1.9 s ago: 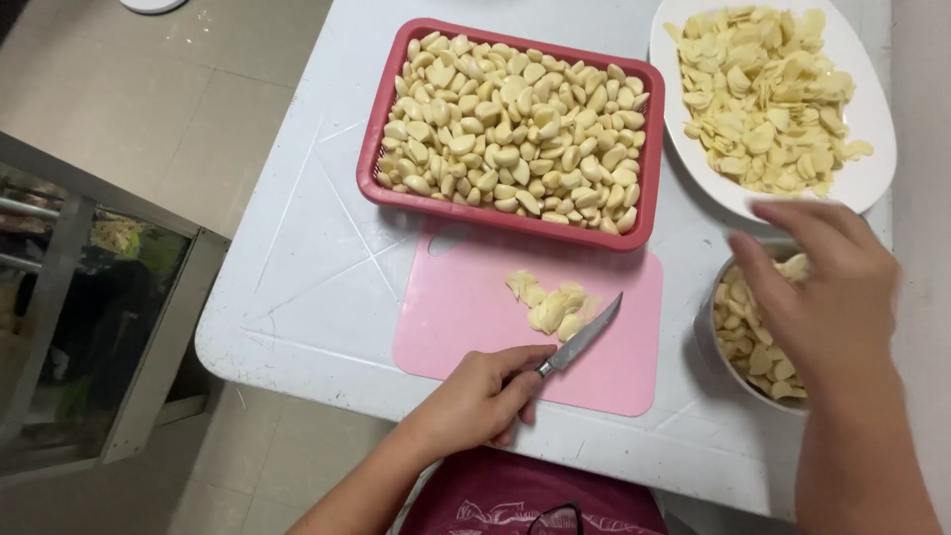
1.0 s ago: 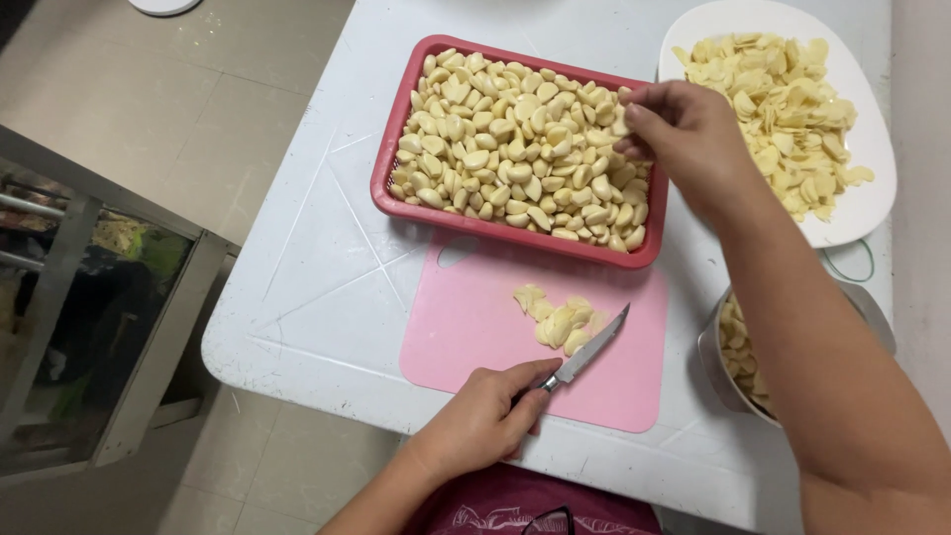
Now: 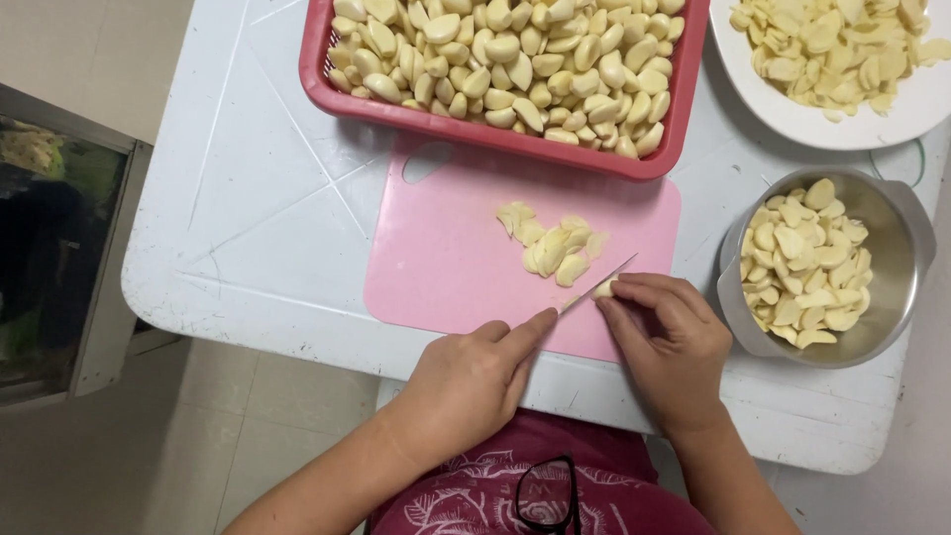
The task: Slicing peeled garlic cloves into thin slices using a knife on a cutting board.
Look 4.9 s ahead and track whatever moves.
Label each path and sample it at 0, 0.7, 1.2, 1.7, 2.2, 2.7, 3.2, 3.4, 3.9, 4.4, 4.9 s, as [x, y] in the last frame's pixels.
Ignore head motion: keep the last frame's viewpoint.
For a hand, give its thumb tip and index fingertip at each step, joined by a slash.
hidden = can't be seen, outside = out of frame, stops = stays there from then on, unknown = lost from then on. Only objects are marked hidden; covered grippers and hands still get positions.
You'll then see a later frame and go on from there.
small paring knife: [576, 300] [584, 301] [589, 299] [597, 291] [581, 298] [583, 307] [587, 303] [594, 295] [591, 297] [582, 298] [584, 305]

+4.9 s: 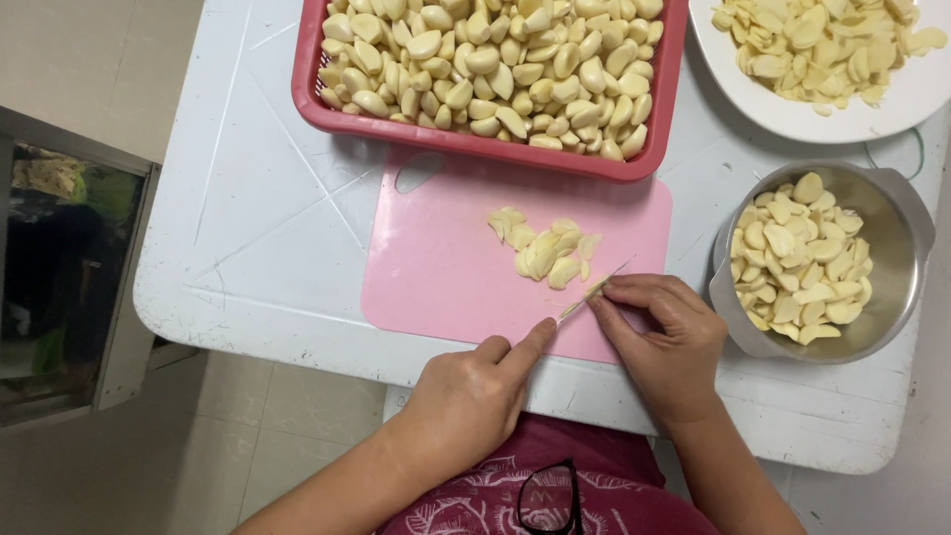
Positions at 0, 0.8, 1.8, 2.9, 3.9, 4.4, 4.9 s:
small paring knife: [575, 306] [578, 303] [577, 306] [590, 293] [581, 304] stops
left hand: [520, 374]/[548, 322] [514, 373]/[553, 318] [525, 374]/[549, 321] [524, 363]/[565, 306] [527, 369]/[557, 317] [525, 369]/[556, 316] [510, 371]/[546, 317]

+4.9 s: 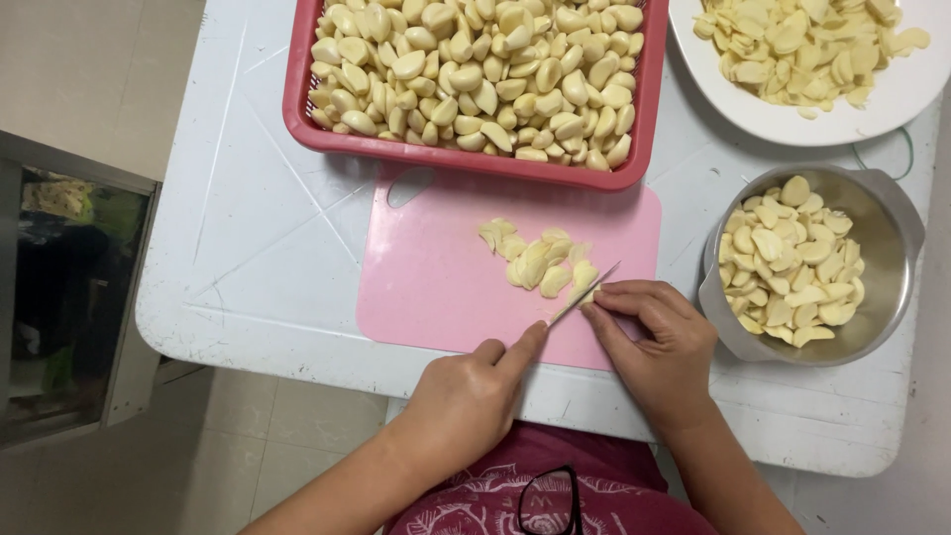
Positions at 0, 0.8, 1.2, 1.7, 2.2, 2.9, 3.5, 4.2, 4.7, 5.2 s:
small paring knife: [568, 309] [574, 309] [575, 308] [582, 300] [572, 311] [576, 309] [571, 313] [562, 321] [532, 310] [551, 325]
left hand: [504, 379]/[538, 325] [529, 374]/[551, 322] [529, 374]/[552, 321] [519, 372]/[559, 310] [527, 379]/[546, 325] [529, 376]/[553, 322] [526, 380]/[546, 327] [510, 389]/[535, 334] [506, 355]/[518, 315] [513, 358]/[539, 323]
right hand: [587, 305]/[596, 300] [588, 304]/[596, 301] [589, 303]/[596, 302] [589, 303]/[598, 299] [586, 306]/[597, 302] [589, 305]/[597, 302] [589, 305]/[597, 302] [589, 305]/[601, 290] [677, 305]/[703, 296] [635, 48]/outside

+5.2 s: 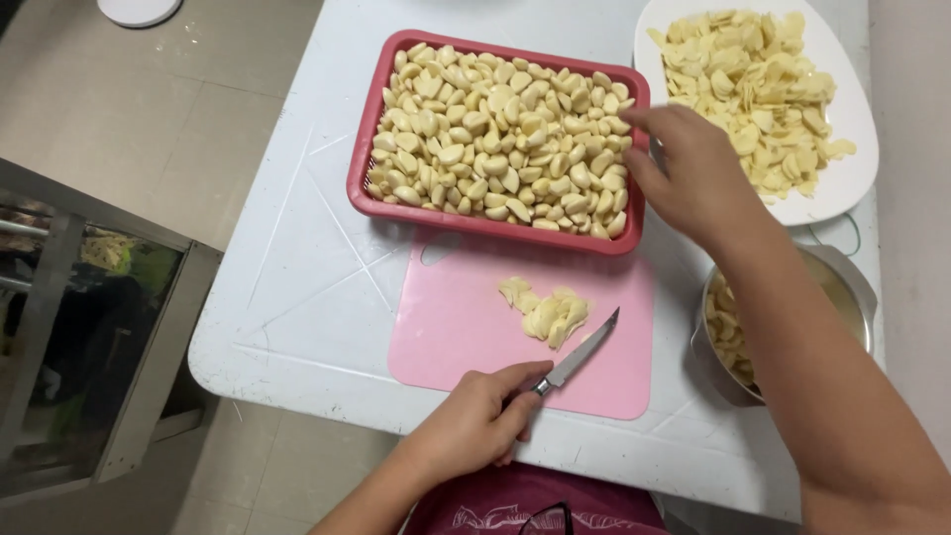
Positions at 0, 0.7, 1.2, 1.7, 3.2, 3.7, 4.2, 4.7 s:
right hand: [627, 148]/[623, 113] [576, 108]/[594, 93] [566, 98]/[588, 128] [592, 82]/[573, 90] [551, 109]/[538, 102] [435, 192]/[431, 160] [517, 115]/[512, 116] [459, 192]/[470, 180]

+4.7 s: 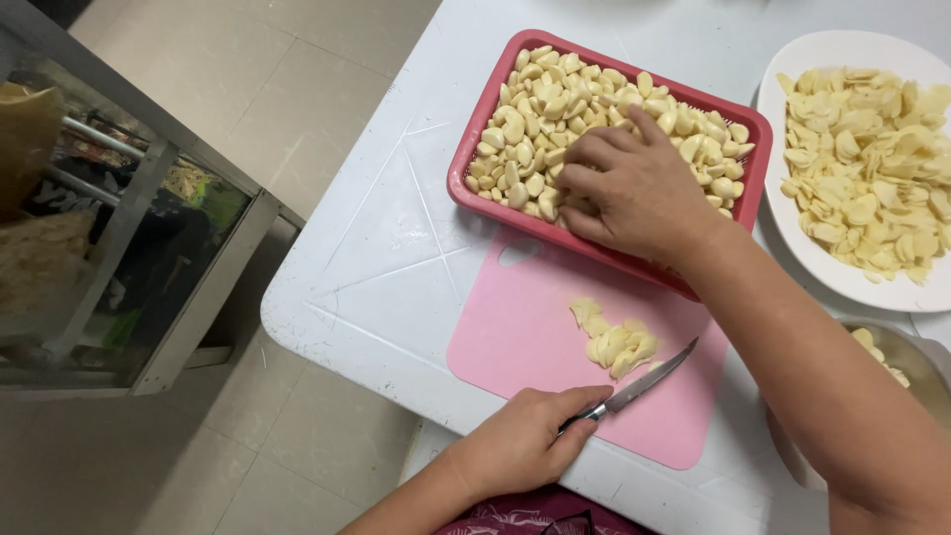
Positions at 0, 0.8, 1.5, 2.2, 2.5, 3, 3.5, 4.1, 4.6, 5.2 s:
small paring knife: [623, 397] [621, 399] [621, 392] [636, 395] stops
peeled garlic clove: hidden hidden [682, 383] [662, 388] stops
left hand: [590, 427]/[612, 391] [589, 427]/[612, 393] [593, 423]/[615, 383] [593, 438]/[613, 402] [590, 445]/[615, 406] [580, 450]/[612, 406] [594, 439]/[621, 401] [586, 444]/[617, 402] [584, 442]/[616, 401] [584, 450]/[614, 407]
right hand: [560, 201]/[573, 191] [512, 193]/[514, 183] [675, 401]/[677, 374] [653, 398]/[669, 389] stops

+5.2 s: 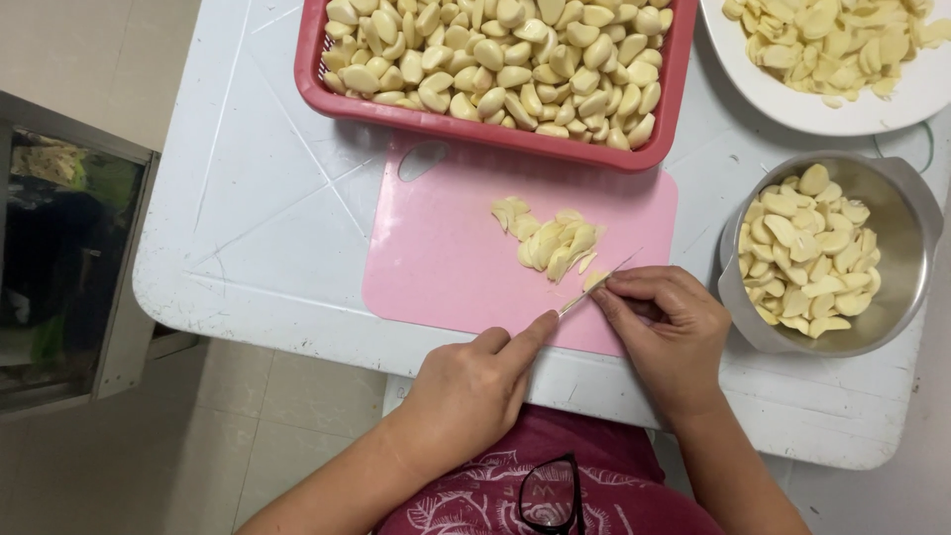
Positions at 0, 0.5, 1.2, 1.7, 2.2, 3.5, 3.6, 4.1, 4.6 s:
left hand: [527, 364]/[552, 314] [529, 361]/[556, 308] [526, 353]/[560, 305] [527, 361]/[548, 310] [527, 362]/[550, 313] [514, 366]/[557, 308] [505, 373]/[544, 317] [523, 371]/[548, 316] [527, 368]/[552, 315]

